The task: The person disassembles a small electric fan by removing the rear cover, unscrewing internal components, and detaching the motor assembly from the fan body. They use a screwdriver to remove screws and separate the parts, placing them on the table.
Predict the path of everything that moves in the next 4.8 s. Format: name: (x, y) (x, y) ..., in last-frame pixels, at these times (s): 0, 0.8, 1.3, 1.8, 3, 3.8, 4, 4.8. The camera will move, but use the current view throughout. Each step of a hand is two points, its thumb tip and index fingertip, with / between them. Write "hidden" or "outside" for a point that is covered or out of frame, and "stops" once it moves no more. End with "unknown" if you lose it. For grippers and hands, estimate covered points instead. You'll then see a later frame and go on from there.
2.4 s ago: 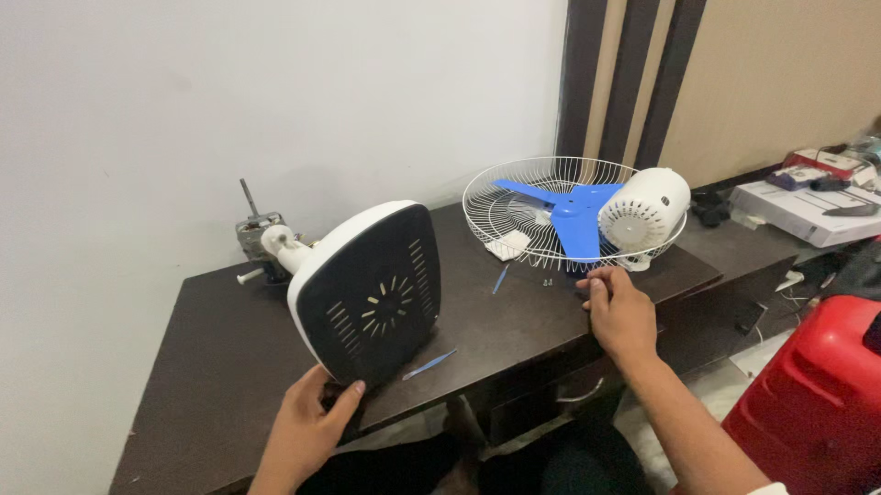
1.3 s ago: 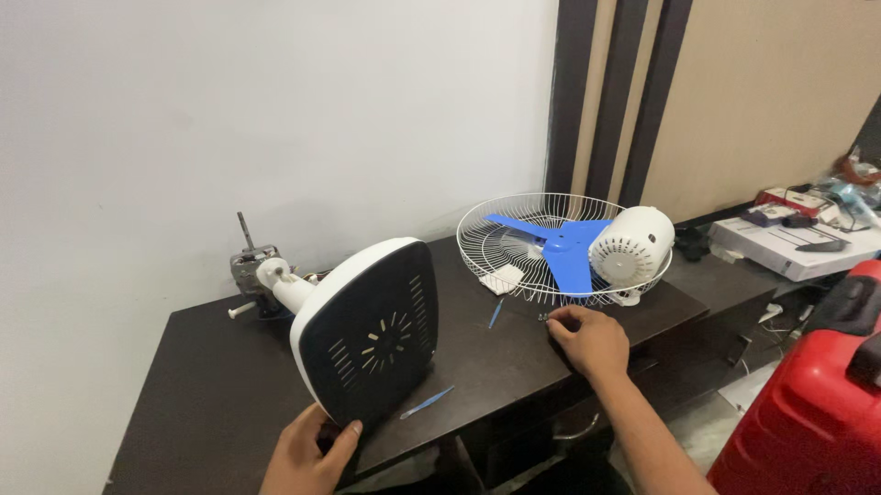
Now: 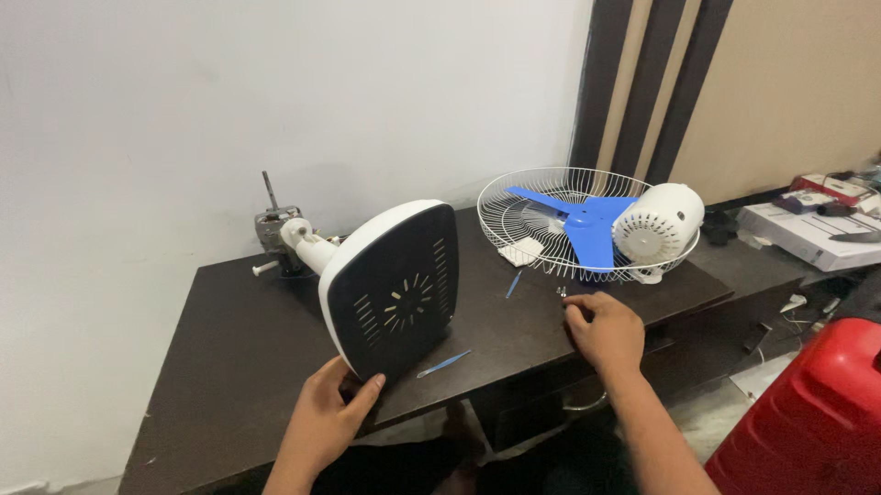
white fan stand with motor: (351, 264) (343, 270) (339, 264) (337, 268) (336, 269) (336, 267) (331, 267) (343, 266)
black vented base cover: (402, 297) (398, 300) (392, 300) (390, 303) (391, 306) (390, 309) (384, 311) (401, 304)
left hand: (385, 376)/(374, 373) (357, 371)/(334, 335) (357, 375)/(351, 356) (360, 377)/(351, 365) (362, 379)/(354, 367) (359, 383)/(351, 373) (364, 380)/(349, 369) (355, 379)/(342, 336)
right hand: (571, 306)/(568, 301) (495, 354)/(495, 336) (565, 308)/(558, 294) (565, 308)/(560, 294) (566, 310)/(564, 302) (568, 313)/(565, 300) (567, 313)/(566, 301) (578, 318)/(583, 325)

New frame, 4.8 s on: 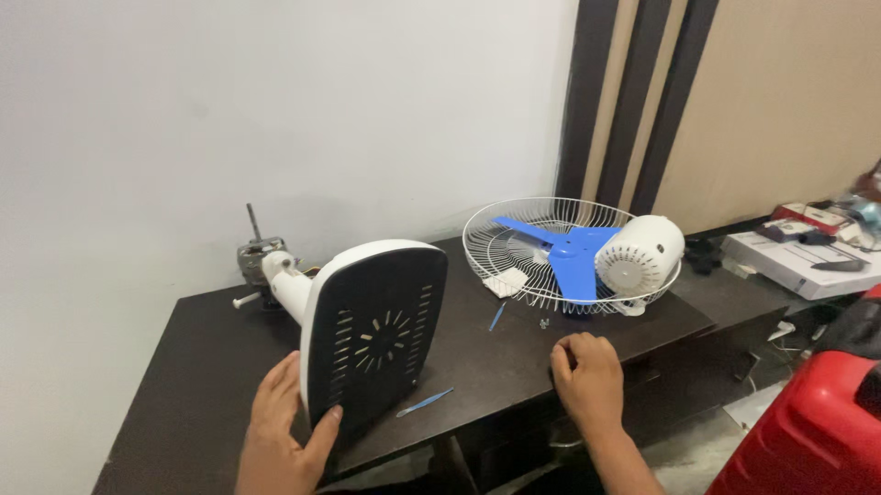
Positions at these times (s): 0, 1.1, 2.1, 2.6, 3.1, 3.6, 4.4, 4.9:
white fan stand with motor: (322, 300) (331, 333) (326, 337) stops
black vented base cover: (380, 336) (381, 372) (381, 360) (375, 357) (381, 364) stops
blue screwdriver with silver tip: (425, 401) (415, 427) (375, 461) (349, 458) (355, 462) stops
left hand: (333, 413)/(321, 370) (329, 376)/(325, 316) (344, 420)/(338, 398) (340, 420)/(324, 390) (343, 427)/(336, 407) (345, 425)/(336, 407) (345, 424)/(340, 416) (351, 423)/(339, 401)
right hand: (556, 346)/(561, 352) (416, 445)/(411, 421) (377, 468)/(360, 463) (351, 470)/(348, 479) (356, 467)/(349, 480) (362, 467)/(347, 480) stops

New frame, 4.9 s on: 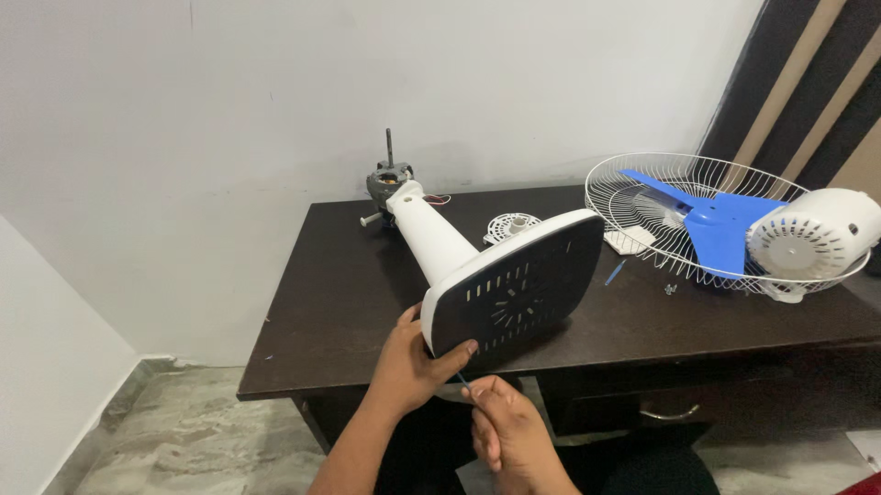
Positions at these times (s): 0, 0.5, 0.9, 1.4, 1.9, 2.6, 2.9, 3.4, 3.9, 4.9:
white fan stand with motor: (460, 263) (465, 261) (467, 258) (466, 255) (467, 251) (469, 251) (475, 245) (483, 244) stops
black vented base cover: (515, 296) (521, 293) (521, 290) (521, 289) (522, 285) (521, 282) (530, 274) (534, 267) stops
blue screwdriver with silver tip: (465, 384) (471, 380) (490, 393) (478, 378) (482, 379) (500, 396) (493, 379) (496, 344) stops
left hand: (477, 346)/(465, 323) (482, 346)/(472, 331) (482, 343)/(468, 311) (482, 342)/(471, 333) (482, 340)/(467, 323) (480, 340)/(469, 324) (488, 335)/(473, 320) (469, 348)/(472, 312) (477, 346)/(474, 313) (482, 343)/(481, 315)
right hand: (476, 383)/(464, 393) (467, 386)/(474, 395) (486, 378)/(486, 392) (477, 387)/(482, 394) (487, 375)/(489, 385) (477, 373)/(478, 375) (480, 374)/(488, 379) (510, 348)/(512, 345) (505, 357)/(511, 352) (502, 356)/(507, 353)

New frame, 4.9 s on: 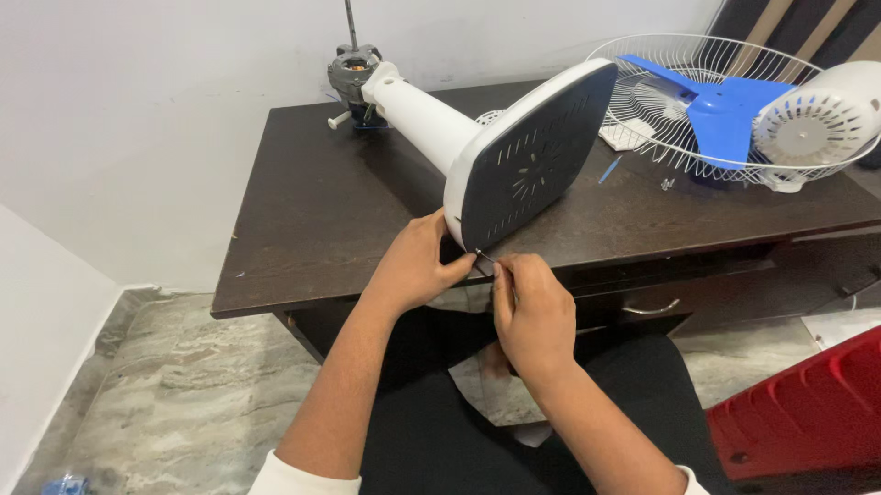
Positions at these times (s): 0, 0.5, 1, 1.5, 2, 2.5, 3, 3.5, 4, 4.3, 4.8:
white fan stand with motor: (472, 142) (476, 141) (471, 143) (476, 143) (471, 140) (478, 139) (479, 150) (484, 144) (486, 139) (485, 148) (458, 184)
black vented base cover: (533, 164) (535, 164) (530, 167) (534, 164) (533, 163) (535, 165) (539, 170) (539, 167) (543, 166) (542, 172) (515, 212)
blue screwdriver with silver tip: (491, 260) (493, 260) (503, 262) hidden hidden hidden hidden hidden hidden hidden (530, 265)
small silver screw: (478, 250) (479, 251) (477, 251) (477, 252) (477, 254) (479, 254) (482, 255) (485, 255) (494, 251) (510, 257) (722, 212)
left hand: (473, 255)/(470, 226) (474, 255)/(469, 227) (473, 258)/(474, 226) (466, 260)/(474, 221) (464, 257)/(472, 220) (467, 256)/(477, 227) (470, 256)/(477, 225) (478, 257)/(480, 229) (484, 252)/(481, 231) (490, 255)/(484, 233) (470, 270)/(464, 246)
right hand: (495, 267)/(501, 264) (500, 274)/(504, 267) (525, 270)/(513, 255) (485, 258)/(498, 253) (484, 260)/(495, 254) (485, 257)/(497, 252) (485, 260)/(495, 253) (486, 260)/(499, 253) (496, 262)/(505, 253) (507, 264)/(517, 258) (719, 224)/(716, 217)

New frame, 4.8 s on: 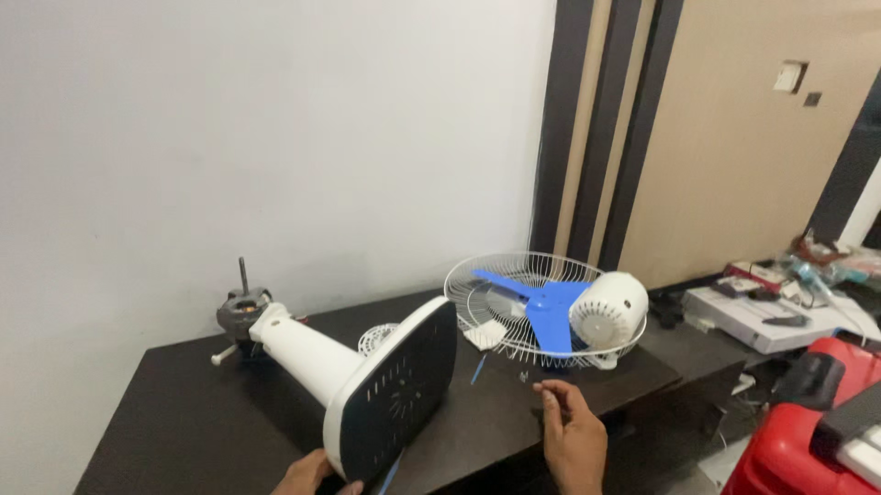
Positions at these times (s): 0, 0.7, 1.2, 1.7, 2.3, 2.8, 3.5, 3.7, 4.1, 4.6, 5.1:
white fan stand with motor: (347, 378) (349, 365) (355, 364) (357, 363) (348, 361) (302, 376) (299, 379) (306, 377) (306, 373) (317, 395) (308, 399)
black vented base cover: (401, 396) (403, 384) (409, 379) (414, 379) (402, 380) (343, 427) (337, 428) (346, 422) (345, 418) (383, 469) (394, 490)
small silver screw: (537, 386) (536, 370) (540, 372) (540, 370) (530, 364) stops
left hand: (363, 465)/(357, 438) (360, 466)/(352, 436) (367, 465)/(360, 438) (370, 463)/(362, 438) (360, 466)/(342, 408) outside/(223, 471) outside/(224, 494) outside/(237, 487) outside/(236, 482) outside/(277, 487) outside/(281, 489)
right hand: (547, 391)/(545, 384) (539, 376)/(543, 373) (543, 376)/(548, 372) (544, 378)/(544, 371) (552, 387)/(546, 378) (443, 370)/(434, 355) (435, 405)/(428, 395) (431, 409)/(433, 393) (422, 433)/(430, 395) (415, 439)/(427, 396) (417, 453)/(434, 413)

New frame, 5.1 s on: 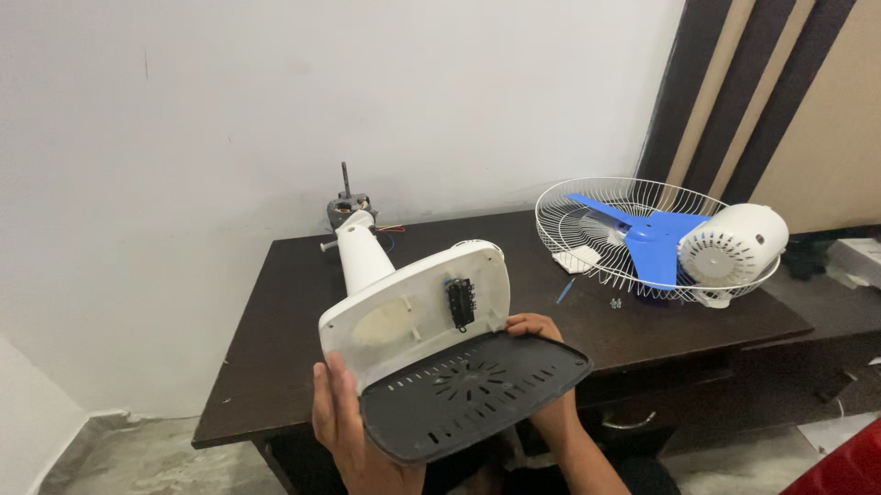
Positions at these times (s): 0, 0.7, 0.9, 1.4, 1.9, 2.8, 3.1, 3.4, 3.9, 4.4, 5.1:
white fan stand with motor: (396, 302) (393, 309) (394, 308) (399, 310) (400, 314) (409, 302) (406, 290) (410, 263) (407, 260) (430, 266) (437, 285)
black vented base cover: (471, 392) (465, 382) (478, 378) (589, 254) (602, 268) (598, 250) stops
blue screwdriver with silver tip: (474, 371) (474, 371) (474, 371) (474, 371) (474, 371) (474, 371) (474, 371) (474, 371) (474, 371) (474, 371) (477, 396)
left hand: (425, 410)/(372, 373) (406, 400)/(334, 376) (408, 403)/(327, 381) (396, 411)/(330, 379) (394, 407)/(325, 375) (350, 377)/(326, 344) (349, 353)/(298, 328) (376, 328)/(310, 293) (419, 316)/(403, 298) (431, 318)/(406, 294) (432, 335)/(418, 320)
right hand: (493, 367)/(513, 333) (511, 353)/(510, 340) (523, 348)/(522, 337) (579, 307)/(575, 298) (579, 294)/(563, 288) (520, 302)/(511, 286) (511, 310)/(504, 291) (503, 316)/(501, 296) (497, 321)/(490, 300) (482, 363)/(491, 332) (489, 395)/(490, 386)

